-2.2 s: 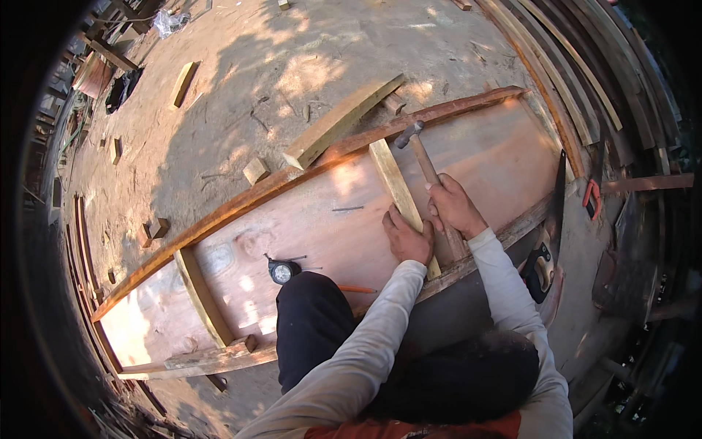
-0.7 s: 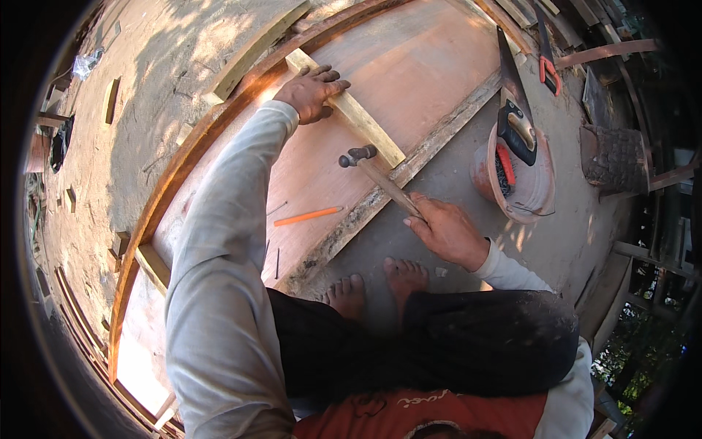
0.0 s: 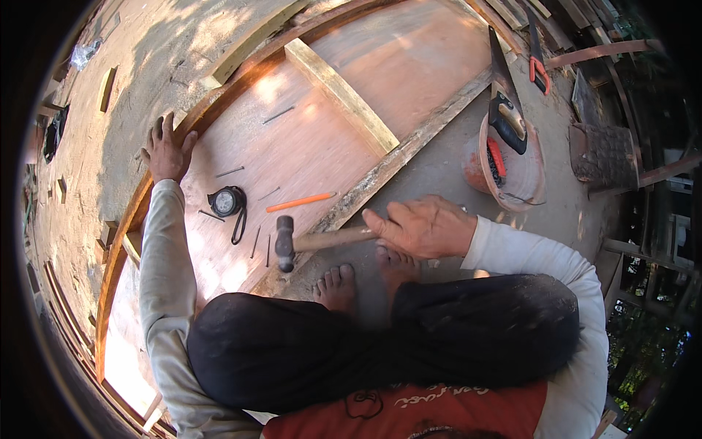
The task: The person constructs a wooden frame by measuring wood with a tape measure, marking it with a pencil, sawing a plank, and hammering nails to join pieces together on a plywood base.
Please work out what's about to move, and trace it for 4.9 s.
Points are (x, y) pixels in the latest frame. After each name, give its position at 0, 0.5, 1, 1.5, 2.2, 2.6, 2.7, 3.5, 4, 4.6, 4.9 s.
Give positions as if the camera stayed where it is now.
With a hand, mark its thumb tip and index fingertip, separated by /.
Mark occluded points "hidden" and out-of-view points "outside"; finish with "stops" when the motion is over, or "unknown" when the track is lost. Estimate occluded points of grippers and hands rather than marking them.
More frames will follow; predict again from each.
ball-peen hammer with wooden handle: (327, 239) (337, 261) (392, 162) (392, 167) (462, 131) (412, 163) (409, 153) (367, 95) (376, 98) (370, 62) (407, 108)
long steel nail: (279, 114) (279, 114) (279, 114) (279, 114) (279, 114) (279, 114) (279, 114) (273, 115) (287, 107) (227, 57) (194, 209)
left hand: (189, 133)/(167, 113) (181, 162)/(158, 144) (177, 163)/(155, 144) (179, 162)/(154, 146) (180, 160)/(157, 146) (177, 164)/(154, 149) (177, 166)/(154, 150) (266, 133)/(263, 115) (279, 116)/(277, 113) (230, 67)/(227, 63) (202, 221)/(200, 216)
right hand: (389, 236)/(379, 208) (401, 231)/(397, 208) (418, 194)/(423, 177) (430, 188)/(436, 173) (446, 182)/(452, 181) (432, 186)/(440, 186) (424, 181)/(434, 182) (371, 116)/(377, 127) (377, 119)/(383, 129) (382, 92)/(383, 93) (408, 139)/(407, 136)

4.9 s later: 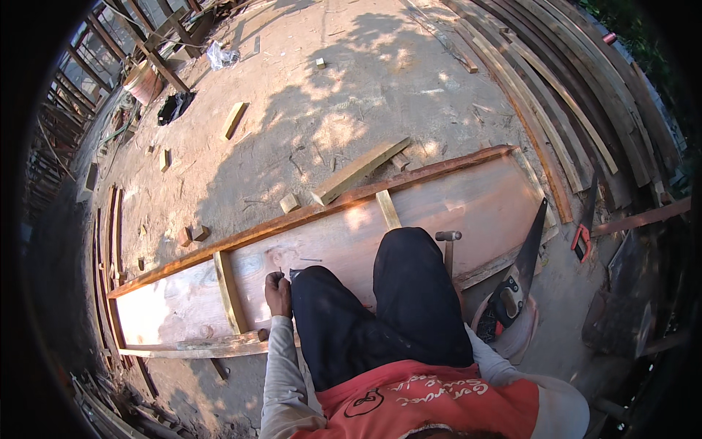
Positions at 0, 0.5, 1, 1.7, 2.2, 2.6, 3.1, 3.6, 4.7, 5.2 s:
ball-peen hammer with wooden handle: (449, 261) (467, 255) (487, 249) (438, 207) (402, 190) (382, 176) (424, 150) (417, 184) (397, 146) (393, 112)
long steel nail: (280, 273) (285, 296) (291, 316) (251, 289) (218, 263) (342, 176) (367, 169) (368, 176) (366, 164) (367, 163)
left hand: (280, 279)/(280, 276) (305, 321)/(302, 317) (303, 321)/(302, 313) (292, 320)/(289, 315) (224, 270)/(225, 268) (341, 191)/(338, 186) (372, 182)/(370, 186) (368, 190)/(367, 188) (374, 182)/(373, 187) (374, 181)/(373, 186)
right hand: (439, 285)/(441, 282) (440, 298)/(445, 292) (427, 274)/(433, 265) (410, 243)/(412, 239) (405, 206)/(410, 211) (385, 187)/(387, 189) (430, 160)/(426, 156) (422, 191)/(420, 189) (399, 146)/(395, 149) (386, 117)/(383, 119)

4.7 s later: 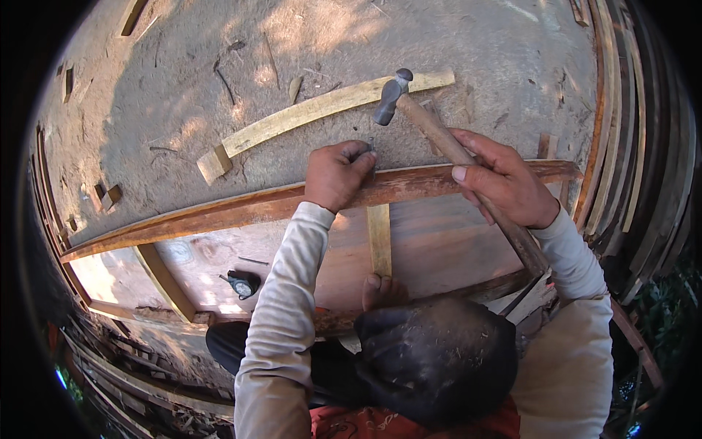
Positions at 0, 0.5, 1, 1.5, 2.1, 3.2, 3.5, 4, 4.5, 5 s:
ball-peen hammer with wooden handle: (452, 150) (490, 82) (498, 63) (452, 110) (452, 125) (447, 89) (440, 151) (438, 160) (442, 156) (464, 141)
long steel nail: (370, 146) (372, 146) (373, 147) (374, 149) (371, 151) (370, 171) stops
left hand: (373, 156)/(367, 156) (374, 156)/(368, 156) (376, 157)/(370, 157) (374, 158)/(367, 157) (373, 158)/(366, 157) (330, 151)/(323, 164) (333, 147)/(326, 160) (334, 147)/(328, 159) (339, 153)/(332, 165) (337, 147)/(330, 159)
right hand: (459, 171)/(443, 140) (473, 96)/(451, 70) (479, 55)/(460, 32) (469, 86)/(455, 72) (454, 132)/(436, 120) (463, 93)/(444, 76) (458, 104)/(446, 88) (451, 140)/(440, 108) (442, 155)/(434, 145) (467, 131)/(465, 134)

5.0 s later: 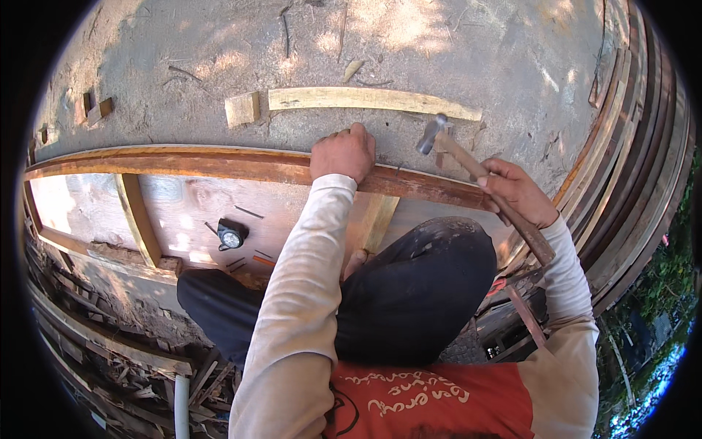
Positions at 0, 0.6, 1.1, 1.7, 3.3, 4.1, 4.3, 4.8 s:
ball-peen hammer with wooden handle: (480, 176) (560, 93) (597, 109) (576, 165) (499, 137) (419, 183) (403, 216) (421, 260)
left hand: (363, 134)/(351, 142) (356, 136)/(344, 143) (356, 134)/(344, 142) (363, 133)/(350, 139) (359, 134)/(347, 141) (373, 132)/(363, 132) (350, 156)/(343, 149) (202, 208)/(201, 200)
right hand: (488, 172)/(480, 169) (553, 129)/(543, 119) (577, 136)/(561, 128) (565, 181)/(551, 165) (510, 159)/(501, 173) (410, 194)/(410, 198) (394, 228)/(395, 230) (408, 269)/(408, 270)

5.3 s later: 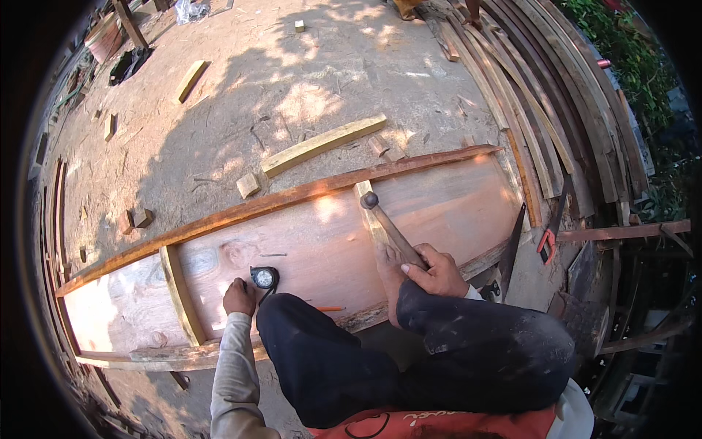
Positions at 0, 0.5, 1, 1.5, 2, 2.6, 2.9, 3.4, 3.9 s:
ball-peen hammer with wooden handle: (395, 236) (478, 293) (616, 368) (474, 336) (441, 337) (403, 324) (387, 353) (377, 362) (383, 365)
long steel nail: (245, 288) hidden hidden hidden hidden (401, 322) (421, 322) (411, 321) (409, 319)
left hand: (248, 286)/(244, 288) (260, 331)/(257, 326) (255, 320)/(251, 315) (253, 314)/(250, 311) (280, 324)/(276, 319) (389, 305)/(393, 302) (413, 307)/(414, 305) (408, 307)/(407, 305) (405, 305)/(405, 302)
right hand: (408, 265)/(412, 255) (479, 323)/(493, 310) (611, 382)/(625, 339) (454, 354)/(454, 348) (427, 347)/(422, 345) (393, 333)/(391, 327) (384, 352)/(380, 349) (380, 358)/(374, 355) (387, 363)/(382, 360)

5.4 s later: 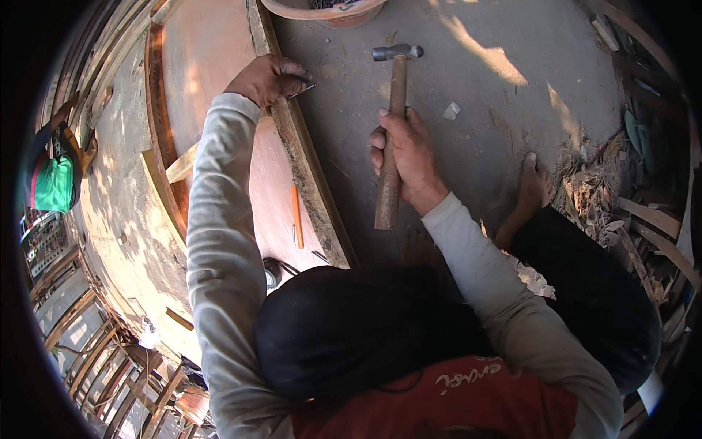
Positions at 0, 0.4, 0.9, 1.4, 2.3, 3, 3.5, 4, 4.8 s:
ball-peen hammer with wooden handle: (396, 115) (412, 94) (309, 116) (468, 99) (419, 101) (410, 124) (328, 153) (329, 155) (366, 124)
short pale wooden cross brace: (184, 165) (196, 154) (183, 170) (196, 153) (208, 147) stops
left hand: (294, 88)/(300, 79) (275, 127)/(253, 108) (280, 121)/(260, 106) (275, 122)/(254, 107) (268, 125)/(248, 110) (268, 124)/(249, 110) (268, 129)/(247, 112) stops
right hand: (382, 113)/(386, 122) (394, 120)/(401, 117) (321, 139)/(333, 125) (460, 90)/(454, 101) (413, 96)/(415, 107) (398, 110)/(396, 118) (339, 154)/(342, 160) (330, 157)/(329, 166) (363, 127)/(364, 136)

